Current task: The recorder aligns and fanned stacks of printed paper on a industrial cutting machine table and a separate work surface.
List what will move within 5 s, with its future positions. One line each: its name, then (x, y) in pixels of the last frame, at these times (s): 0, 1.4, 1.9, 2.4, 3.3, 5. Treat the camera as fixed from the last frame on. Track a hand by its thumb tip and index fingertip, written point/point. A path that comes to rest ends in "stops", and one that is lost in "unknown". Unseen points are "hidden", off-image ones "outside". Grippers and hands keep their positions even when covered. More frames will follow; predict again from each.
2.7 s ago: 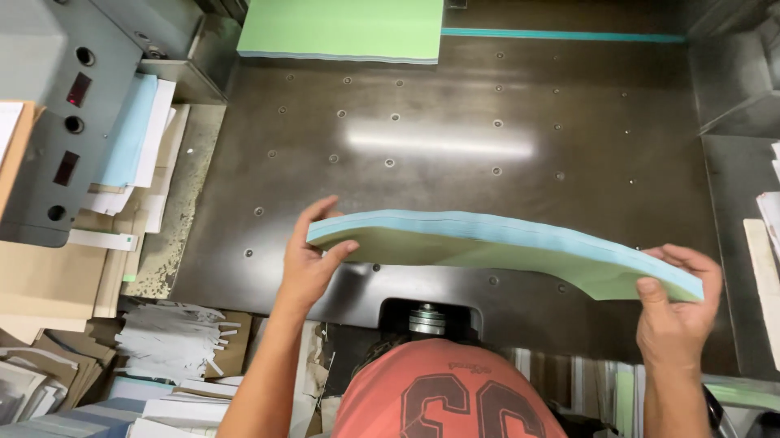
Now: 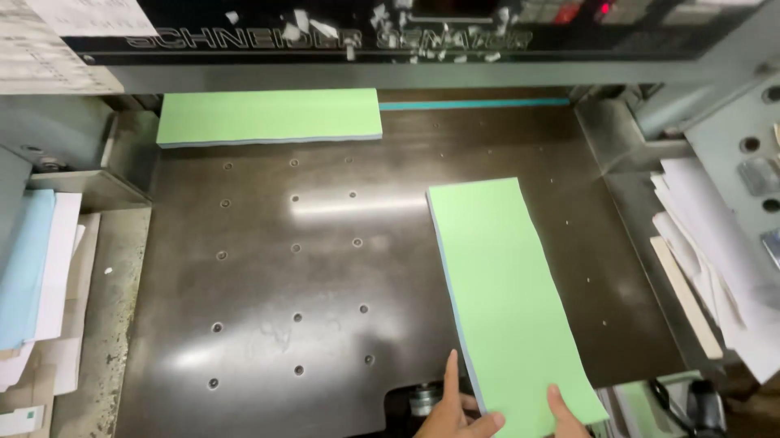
green-topped stack of blue paper: (509, 304) outside outside (285, 316) (196, 103) (449, 165)
left hand: (496, 410)/(446, 357) outside outside/(266, 418) (173, 307)/(227, 273) (97, 148)/(170, 112) unknown

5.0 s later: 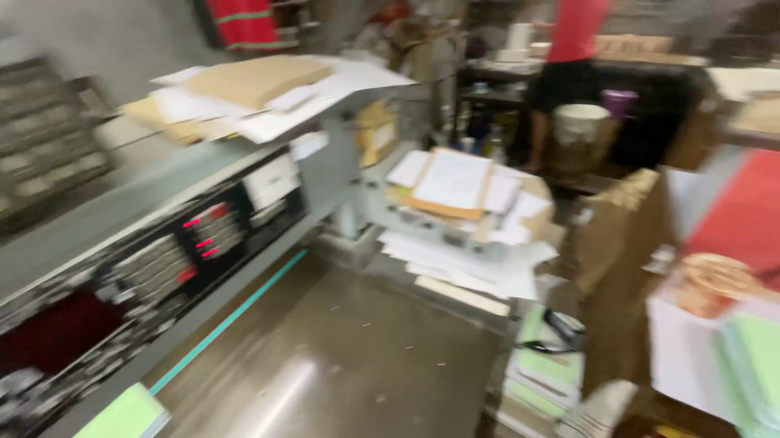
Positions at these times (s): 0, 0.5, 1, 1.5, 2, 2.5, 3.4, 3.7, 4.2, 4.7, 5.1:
green-topped stack of blue paper: (758, 359) (758, 359) (758, 359) (758, 359) (757, 403) outside outside outside outside outside outside

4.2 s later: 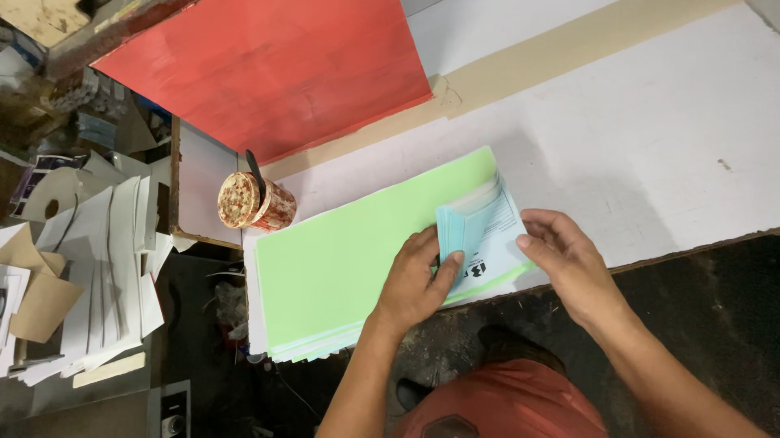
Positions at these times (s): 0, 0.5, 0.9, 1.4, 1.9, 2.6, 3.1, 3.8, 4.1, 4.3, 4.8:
green-topped stack of blue paper: (375, 258) (378, 255) (371, 257) (364, 252) (361, 249) (367, 246) (362, 249) (358, 244) (357, 248) (362, 250) (368, 253)
left hand: (459, 257)/(463, 243) (456, 255)/(459, 244) (452, 247)/(455, 236) (448, 242)/(453, 235) (449, 248)/(452, 243) (471, 268)/(463, 229) (445, 246)/(446, 241) (482, 272)/(467, 230) (486, 272)/(467, 225) (487, 273)/(467, 225) (473, 265)/(473, 236)
right hand: (524, 238)/(522, 218) (534, 272)/(532, 227) (523, 206)/(500, 206) (551, 182)/(491, 202) (511, 246)/(502, 214) (502, 250)/(496, 223) (510, 254)/(499, 214) (510, 241)/(499, 213) (507, 249)/(501, 218) (512, 255)/(506, 219) (534, 257)/(534, 213)

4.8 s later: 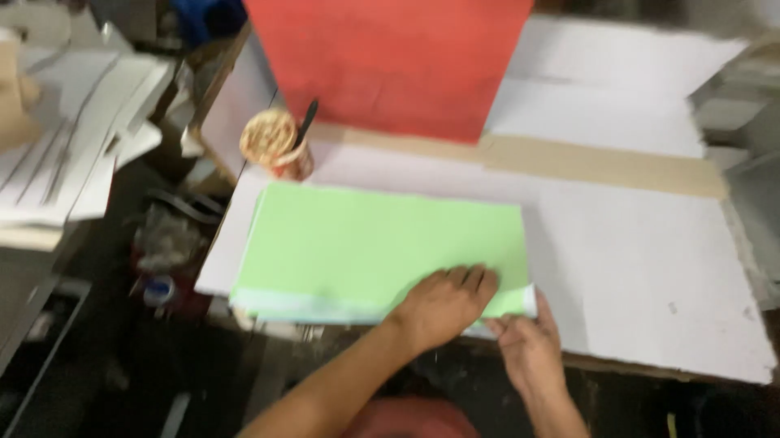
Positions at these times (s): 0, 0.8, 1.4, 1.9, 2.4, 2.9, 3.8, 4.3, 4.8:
green-topped stack of blue paper: (388, 252) (388, 248) (379, 252) (418, 259) (403, 262) (382, 261) (386, 257) stops
left hand: (467, 303)/(479, 277) (475, 306)/(517, 284) (462, 312)/(498, 295) (236, 281)/(216, 268) (235, 286)/(243, 284) (227, 281)/(230, 282) (240, 288)/(235, 283) (372, 309)/(362, 277) (475, 317)/(471, 276)
right hand: (509, 317)/(519, 280) (517, 323)/(524, 275) (561, 284)/(537, 277) (517, 292)/(514, 274) (507, 290)/(501, 266) (504, 266)/(495, 265) (513, 293)/(515, 278) (526, 299)/(530, 284) (547, 283)/(535, 270)

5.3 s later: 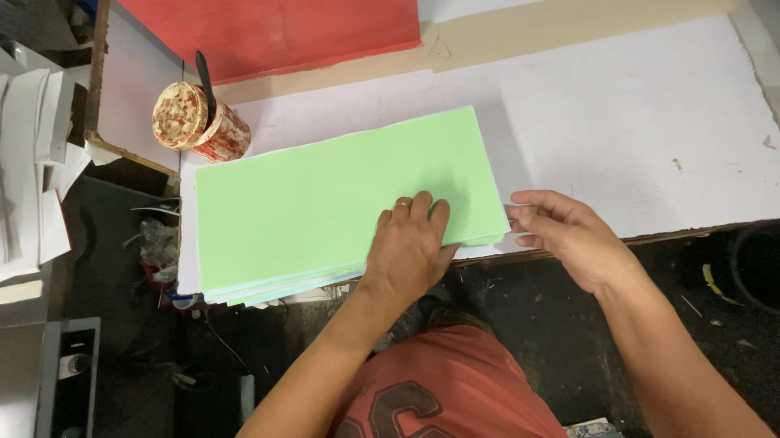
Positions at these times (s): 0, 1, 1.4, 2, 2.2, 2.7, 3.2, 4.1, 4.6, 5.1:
green-topped stack of blue paper: (347, 203) (352, 198) (374, 210) (348, 225) (342, 234) (355, 232) (350, 233) (347, 232) (347, 237) (391, 198)
left hand: (452, 247)/(440, 210) (352, 265)/(372, 235) (238, 273)/(226, 267) (374, 290)/(336, 239) (450, 276)/(420, 209) (447, 260)/(437, 230) (446, 263)/(431, 222) (429, 246)/(429, 232) (424, 241)/(416, 242) (413, 288)/(450, 262)
right hand: (524, 213)/(511, 201) (496, 163)/(481, 152) (495, 171)/(478, 167) (497, 202)/(468, 177) (457, 237)/(457, 178) (447, 237)/(469, 183) (458, 241)/(464, 186) (475, 244)/(471, 197) (538, 167)/(491, 182) (501, 166)/(489, 151)

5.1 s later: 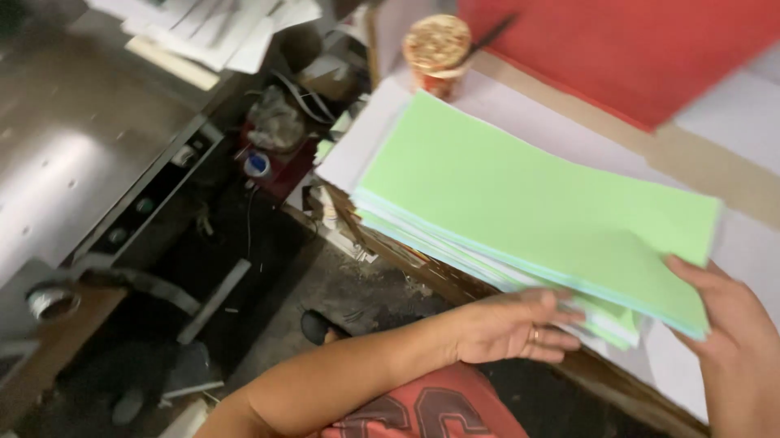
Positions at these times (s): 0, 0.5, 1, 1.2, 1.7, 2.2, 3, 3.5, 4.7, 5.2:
green-topped stack of blue paper: (536, 217) (473, 194) (154, 231) (82, 248) outside outside outside outside outside outside
left hand: (547, 293)/(572, 299) (361, 206)/(348, 186) (12, 306)/outside outside outside outside outside outside outside outside

